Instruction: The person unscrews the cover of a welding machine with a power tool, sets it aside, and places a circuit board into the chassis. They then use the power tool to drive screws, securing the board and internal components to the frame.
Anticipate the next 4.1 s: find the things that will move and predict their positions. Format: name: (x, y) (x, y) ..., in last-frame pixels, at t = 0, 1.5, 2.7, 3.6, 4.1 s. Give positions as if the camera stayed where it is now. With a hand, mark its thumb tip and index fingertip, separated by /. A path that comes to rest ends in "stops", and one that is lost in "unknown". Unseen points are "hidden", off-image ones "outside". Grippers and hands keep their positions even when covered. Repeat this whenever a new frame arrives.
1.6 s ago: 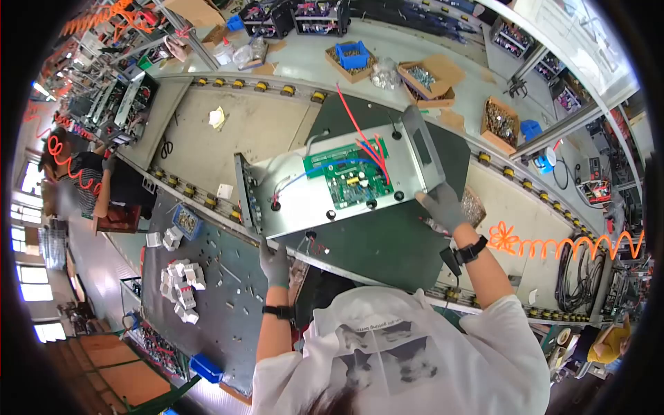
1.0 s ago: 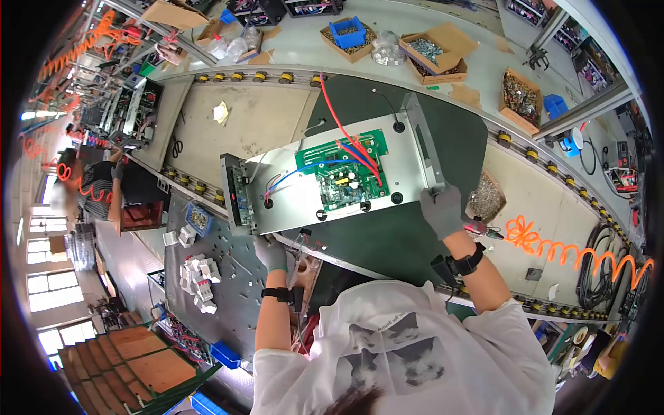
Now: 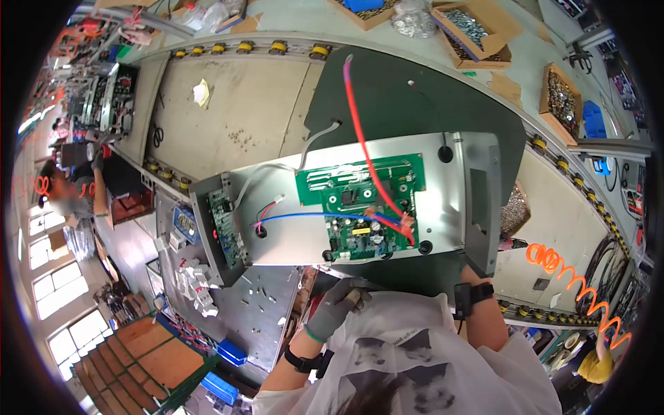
red pneumatic screwdriver with orange hose: (502, 245) (376, 383) (378, 388) (437, 345) (430, 391)
left hand: (356, 292)/(365, 285) (361, 336)/(371, 330) (344, 351)/(359, 348) (356, 327)/(368, 322) (342, 345)/(362, 337)
right hand: (462, 218)/(461, 220) (357, 389)/(364, 375) (371, 405)/(374, 397) (432, 374)/(449, 349) outside

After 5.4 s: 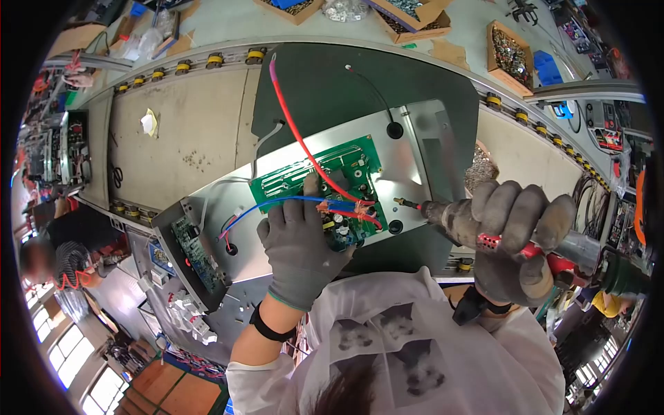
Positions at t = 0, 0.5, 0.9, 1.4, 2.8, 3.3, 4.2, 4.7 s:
red pneumatic screwdriver with orange hose: (514, 239) (445, 252) (436, 235) (482, 238) (402, 236) (404, 238) (410, 233) (411, 241)
left hand: (349, 242)/(313, 186) (336, 243)/(321, 187) (326, 259)/(267, 204) (314, 261)/(270, 189) (320, 254)/(268, 193) (322, 256)/(271, 193) (326, 254)/(276, 195) (320, 257)/(271, 198)
right hand: (531, 282)/(540, 243) (456, 243)/(457, 213) (463, 233)/(458, 198) (446, 245)/(460, 217) (381, 245)/(386, 219) (382, 247)/(388, 220) (380, 253)/(384, 235) (377, 263)/(381, 242)

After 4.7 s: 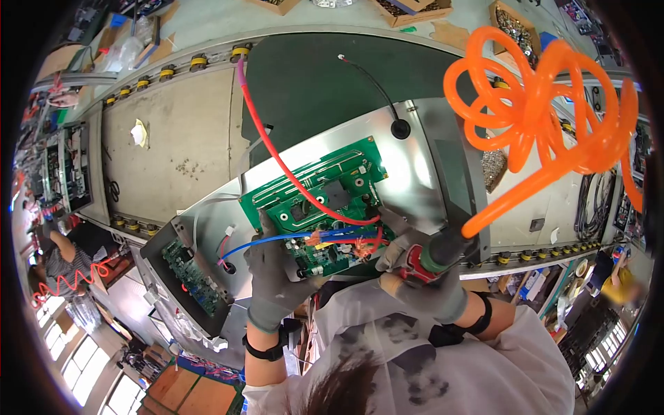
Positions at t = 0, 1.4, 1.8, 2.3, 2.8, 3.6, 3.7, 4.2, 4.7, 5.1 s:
red pneumatic screwdriver with orange hose: (423, 259) (435, 258) (483, 333) (508, 307) (468, 248) (443, 271) (455, 269) (448, 259) (409, 284) (381, 284)
left hand: (323, 274)/(263, 216) (331, 272)/(266, 210) (330, 290)/(251, 224) (340, 283)/(260, 211) (335, 283)/(265, 200) (318, 267)/(270, 202) stops
right hand: (385, 284)/(389, 262) (392, 280)/(402, 256) (483, 345)/(501, 314) (521, 300)/(547, 278) (477, 235)/(491, 183) (448, 258)/(463, 248) (459, 269)/(477, 226) (465, 263)/(493, 221) (424, 298)/(422, 260) (379, 278)/(364, 243)

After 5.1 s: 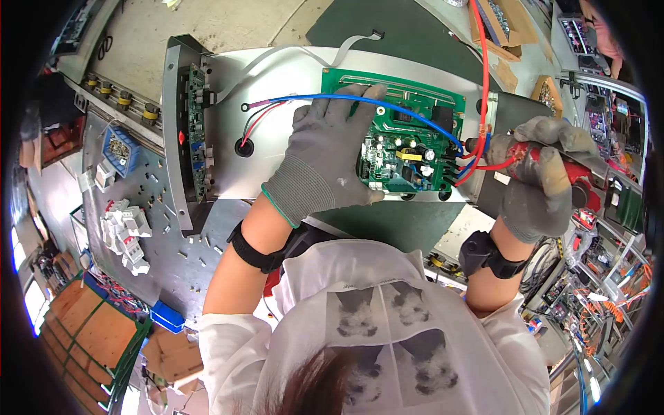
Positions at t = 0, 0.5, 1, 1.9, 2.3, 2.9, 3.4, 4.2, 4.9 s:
red pneumatic screwdriver with orange hose: (550, 171) (546, 168) (546, 178) (540, 182) (537, 179) (541, 179) (593, 281) (557, 321) (560, 308)
left hand: (370, 184)/(384, 89) (372, 183)/(379, 89) (369, 183)/(381, 87) (368, 181)/(380, 88) (369, 181)/(378, 86) (369, 183)/(377, 87) (352, 248)/(360, 215) (442, 242)/(443, 244) (449, 244)/(448, 241)
right hand: (549, 166)/(561, 134) (536, 172)/(556, 140) (528, 173)/(560, 150) (533, 177)/(559, 154) (529, 173)/(553, 152) (528, 170)/(551, 145) (597, 295)/(622, 279) (556, 333)/(575, 314) (559, 323)/(574, 305)

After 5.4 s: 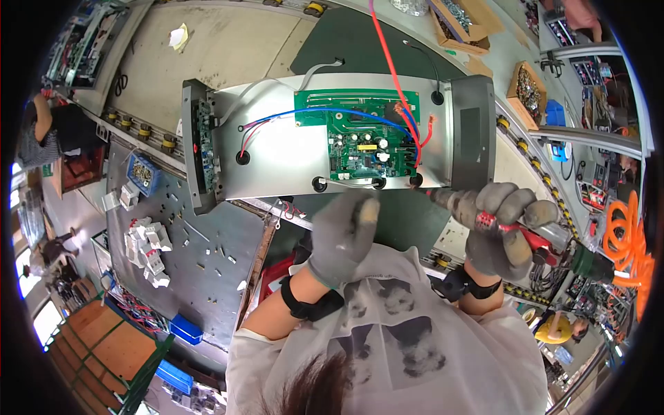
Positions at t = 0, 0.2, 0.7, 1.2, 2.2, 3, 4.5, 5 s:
red pneumatic screwdriver with orange hose: (508, 224) (497, 209) (482, 206) (469, 211) (471, 215) (430, 233) (371, 187) (372, 177)
left hand: (390, 219)/(368, 190) (375, 189)/(337, 144) (371, 183)/(342, 128) (368, 183)/(342, 127) (359, 192)/(330, 137) (176, 269)/(174, 267) (235, 123)/(235, 120) (222, 96)/(221, 93)
right hand: (512, 238)/(532, 218) (491, 219)/(512, 194) (451, 205)/(472, 182) (436, 205)/(461, 184) (468, 220)/(480, 183) (435, 244)/(446, 195) (359, 179)/(389, 138) (364, 172)/(399, 140)

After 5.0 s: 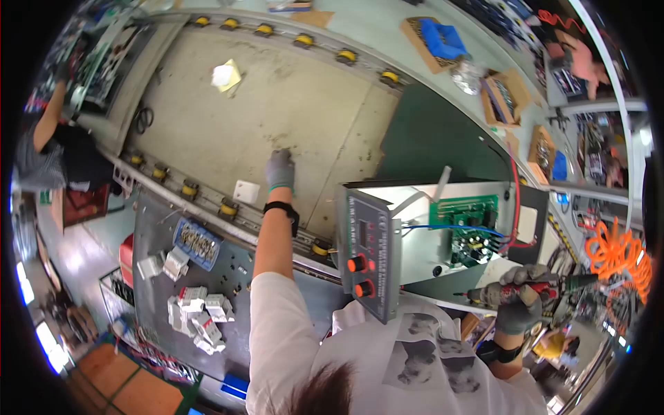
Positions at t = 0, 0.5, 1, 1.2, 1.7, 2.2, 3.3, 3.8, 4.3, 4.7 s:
red pneumatic screwdriver with orange hose: (524, 292) (554, 304) (560, 318) (566, 316) (564, 310) (558, 315) (555, 295) (531, 244) (526, 252) (521, 249)
left hand: (289, 160)/(287, 156) (262, 189)/(260, 187) (466, 350)/(461, 344) (470, 305)/(473, 295) (490, 288)/(493, 276) (488, 292)/(490, 283) (434, 281)/(448, 270) (430, 286)/(442, 276) (435, 289)/(444, 282) (436, 287)/(445, 279)
right hand: (524, 292)/(533, 272) (546, 309)/(552, 290) (560, 320)/(565, 304) (566, 319)/(574, 303) (568, 315)/(578, 298) (560, 318)/(572, 301) (566, 297)/(579, 277) (531, 237)/(543, 220) (516, 247)/(529, 233) (510, 242)/(523, 229)

